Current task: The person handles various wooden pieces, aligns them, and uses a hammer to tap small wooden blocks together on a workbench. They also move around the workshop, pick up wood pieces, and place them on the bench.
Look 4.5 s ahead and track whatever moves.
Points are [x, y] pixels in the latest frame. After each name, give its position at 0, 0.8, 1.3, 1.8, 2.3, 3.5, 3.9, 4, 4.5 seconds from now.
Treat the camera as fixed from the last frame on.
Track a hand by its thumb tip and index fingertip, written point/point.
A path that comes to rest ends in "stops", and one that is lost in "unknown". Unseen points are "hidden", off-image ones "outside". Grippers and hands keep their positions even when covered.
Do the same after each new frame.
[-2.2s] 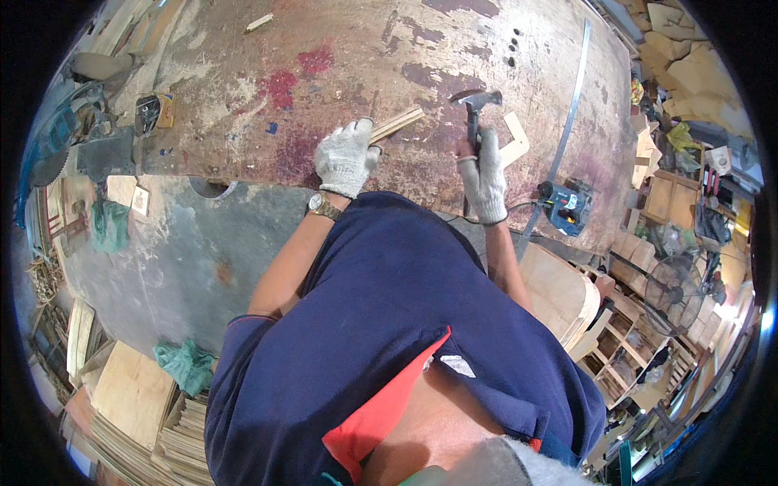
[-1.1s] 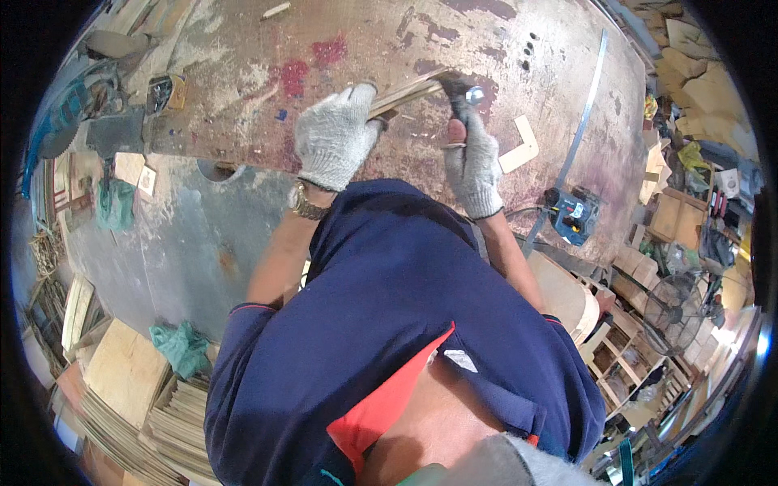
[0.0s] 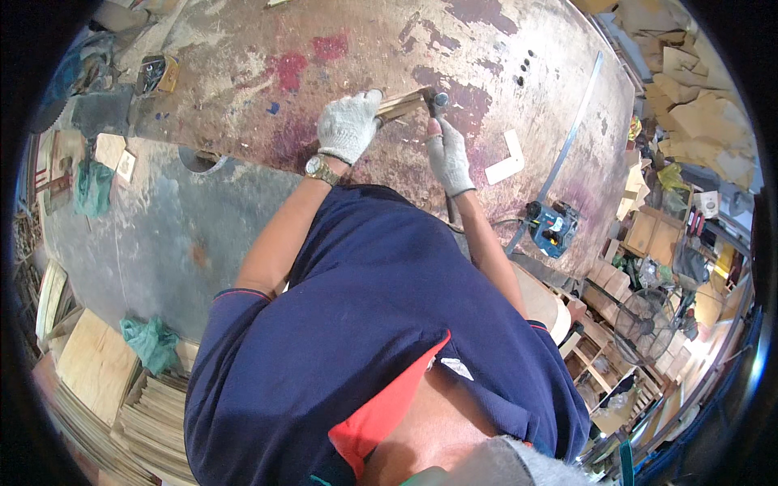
claw hammer: [435, 112] [432, 110] [429, 109] [433, 108] [439, 114] [430, 82] [478, 111] [477, 111] [444, 137]
stack of square plywood pieces: [391, 107] [389, 103] [389, 105] [390, 107] [386, 106] [363, 111] [393, 109] [386, 115] [412, 125]
left hand: [377, 121]/[371, 105] [372, 112]/[362, 98] [377, 117]/[369, 101] [374, 120]/[369, 103] [366, 123]/[357, 108] [356, 116]/[332, 103] [335, 116]/[343, 106] [331, 116]/[345, 108] [388, 148]/[374, 138]
right hand: [431, 121]/[428, 130] [432, 111]/[419, 128] [427, 118]/[421, 126] [430, 118]/[427, 129] [439, 126]/[431, 133] [428, 84]/[418, 105] [467, 114]/[456, 109] [465, 119]/[457, 112] [441, 145]/[437, 135]

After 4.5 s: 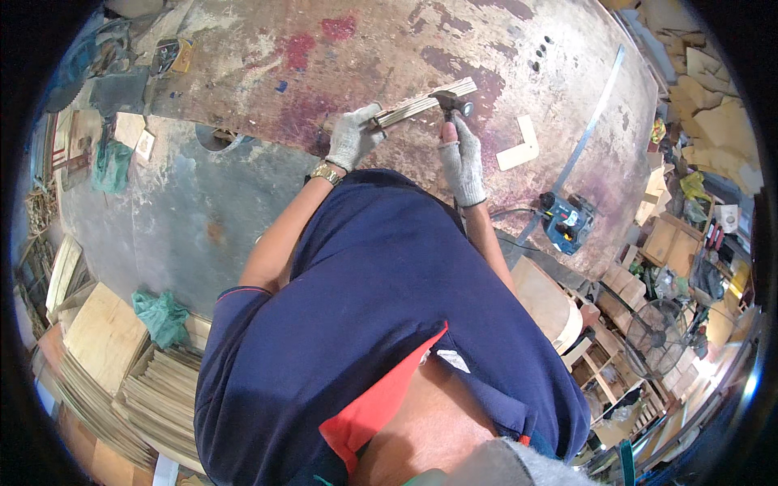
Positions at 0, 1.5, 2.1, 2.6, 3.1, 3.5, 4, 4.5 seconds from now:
claw hammer: [450, 115] [517, 89] [443, 93] [428, 82] [450, 107] [516, 99] [462, 107] [483, 162]
stack of square plywood pieces: [419, 104] [454, 65] [422, 89] [410, 83] [427, 99] [459, 74] [441, 88] [428, 109]
left hand: [394, 126]/[380, 116] [435, 95]/[420, 70] [411, 105]/[388, 79] [395, 94]/[380, 75] [406, 117]/[396, 100] [414, 100]/[414, 77] [424, 99]/[419, 86] [435, 142]/[434, 125]
right hand: [445, 123]/[443, 114] [505, 106]/[499, 99] [439, 100]/[442, 110] [421, 87]/[422, 87] [445, 113]/[446, 114] [488, 119]/[489, 104] [452, 121]/[458, 109] [458, 169]/[470, 154]

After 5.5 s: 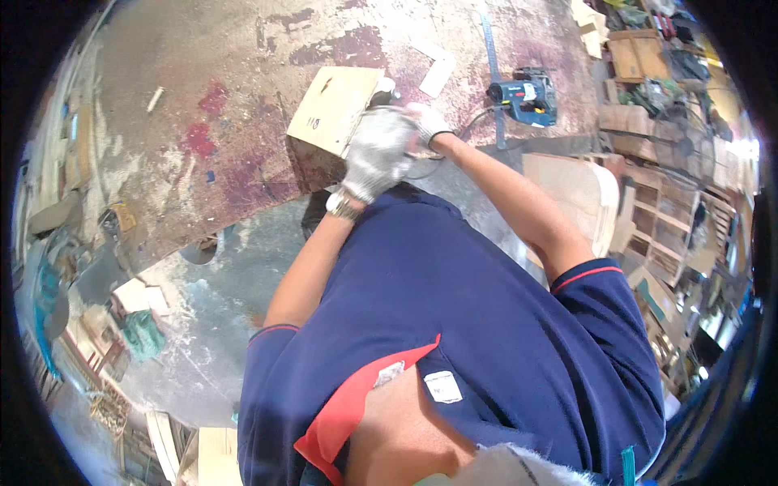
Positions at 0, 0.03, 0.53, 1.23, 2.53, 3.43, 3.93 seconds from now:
claw hammer: [389, 102] [382, 98] [367, 123] [396, 154] [357, 108] [364, 115] [400, 117]
stack of square plywood pieces: [336, 108] [336, 108] [336, 108] [336, 108] [317, 105] [331, 94] [361, 112]
left hand: [408, 141]/[406, 117] [424, 142]/[433, 121] [392, 146]/[386, 138] [417, 174]/[417, 166] [349, 142]/[300, 108] [349, 132]/[335, 86] [435, 149]/[427, 141]
right hand: [400, 120]/[399, 119] [393, 120]/[395, 123] [418, 176]/[431, 189] [440, 185]/[452, 203] [394, 130]/[402, 140] [394, 135]/[406, 140] [437, 152]/[434, 151]

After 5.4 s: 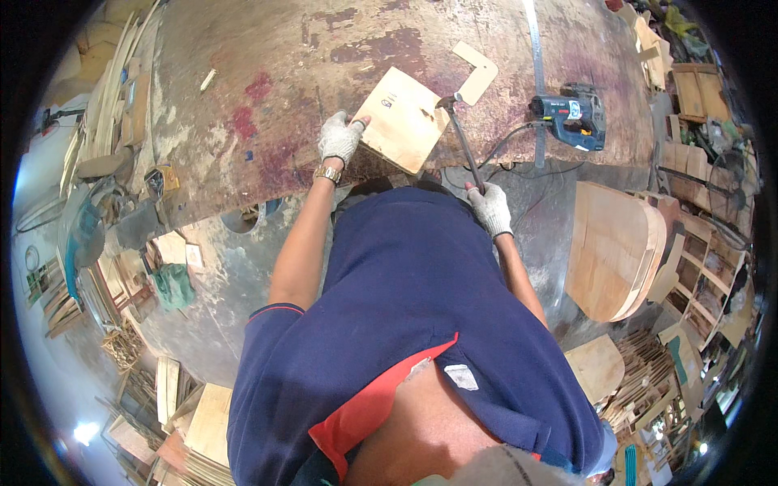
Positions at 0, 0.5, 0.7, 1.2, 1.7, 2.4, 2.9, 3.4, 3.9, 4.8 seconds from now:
claw hammer: [457, 126] [453, 127] [438, 121] [428, 113] [427, 123] stops
stack of square plywood pieces: [401, 119] [366, 110] [367, 114] [383, 99] [378, 96] [372, 90] [372, 93] [381, 93] [381, 95] [295, 90]
left hand: [366, 119]/[350, 125] [338, 126]/[325, 116] [347, 134]/[333, 128] [381, 122]/[363, 125] [350, 127]/[343, 104] [346, 122]/[343, 118] [347, 117]/[344, 97] [356, 122]/[349, 110] [349, 127]/[342, 112] [283, 102]/[272, 94]
right hand: [467, 182]/[475, 198] [465, 170]/[471, 182] [461, 161]/[470, 172] [424, 134]/[436, 133] [362, 122]/[370, 120] [345, 107]/[373, 117] [346, 112]/[379, 117] [357, 115]/[388, 113] [362, 114]/[383, 109] [405, 137]/[402, 111]

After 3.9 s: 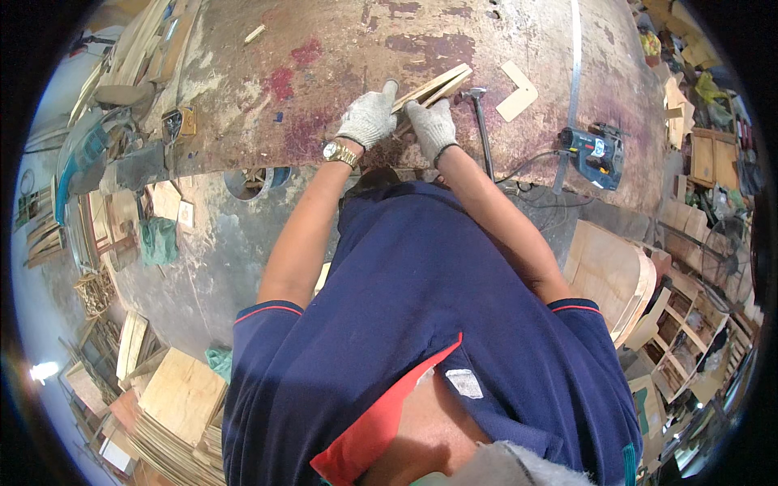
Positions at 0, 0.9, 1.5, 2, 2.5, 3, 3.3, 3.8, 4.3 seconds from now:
claw hammer: [481, 123] [481, 123] [481, 123] [481, 114] [426, 118] [427, 140] [461, 118] [447, 127] [472, 113]
stack of square plywood pieces: [427, 90] [344, 64] [330, 101] stops
single square plywood panel: hidden [430, 116] [428, 121] [424, 136] [423, 137] [424, 136] [423, 136] [424, 129] [304, 175]
left hand: [389, 112]/[386, 96] [331, 71]/[321, 61] [343, 141]/[351, 144] [400, 161]/[390, 136] [409, 172]/[407, 143] [408, 176]/[407, 145] [408, 178]/[407, 142] [406, 160]/[407, 151] [309, 216]/[303, 218]
right hand: [405, 103]/[424, 104] [442, 135]/[444, 110] [462, 138]/[459, 122] [482, 146]/[494, 136] [453, 152]/[458, 142] [454, 157]/[455, 151] [465, 145]/[464, 149] [466, 141]/[467, 152] [488, 120]/[485, 135]

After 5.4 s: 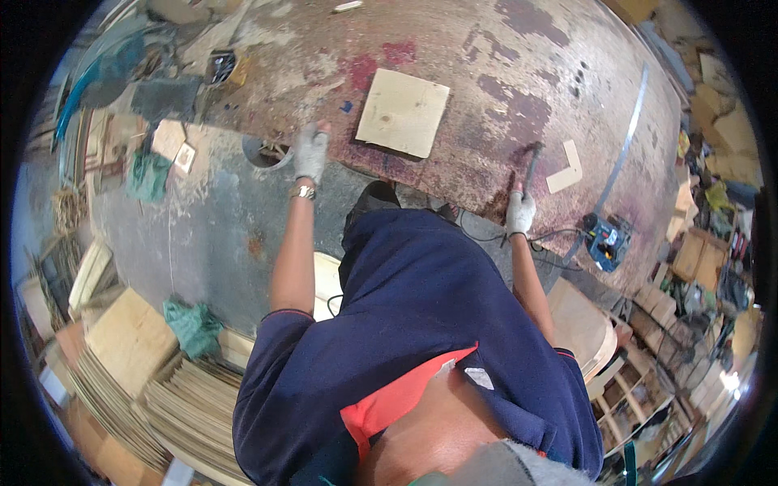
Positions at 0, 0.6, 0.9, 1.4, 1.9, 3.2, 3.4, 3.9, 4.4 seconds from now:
claw hammer: [531, 168] [454, 145] [504, 139] [475, 127] [480, 133] [521, 133] [518, 127] [508, 130] [523, 130]
stack of square plywood pieces: [402, 113] [421, 112] [460, 117] [453, 114] [439, 127] [464, 115] [474, 117] [468, 120] [464, 117]
left hand: [324, 128]/[325, 124] [411, 118]/[395, 102] [441, 136]/[439, 121] [440, 134]/[435, 122] [412, 156]/[405, 133] [446, 123]/[434, 113] [455, 128]/[453, 116] [448, 134]/[452, 119] [447, 123]/[438, 115]
right hand: [519, 184]/[515, 195] [458, 171]/[458, 189] [502, 162]/[501, 170] [487, 162]/[494, 156] [487, 157]/[495, 160] [523, 162]/[520, 168] [525, 160]/[526, 150] [517, 167]/[516, 142] [523, 165]/[526, 148]

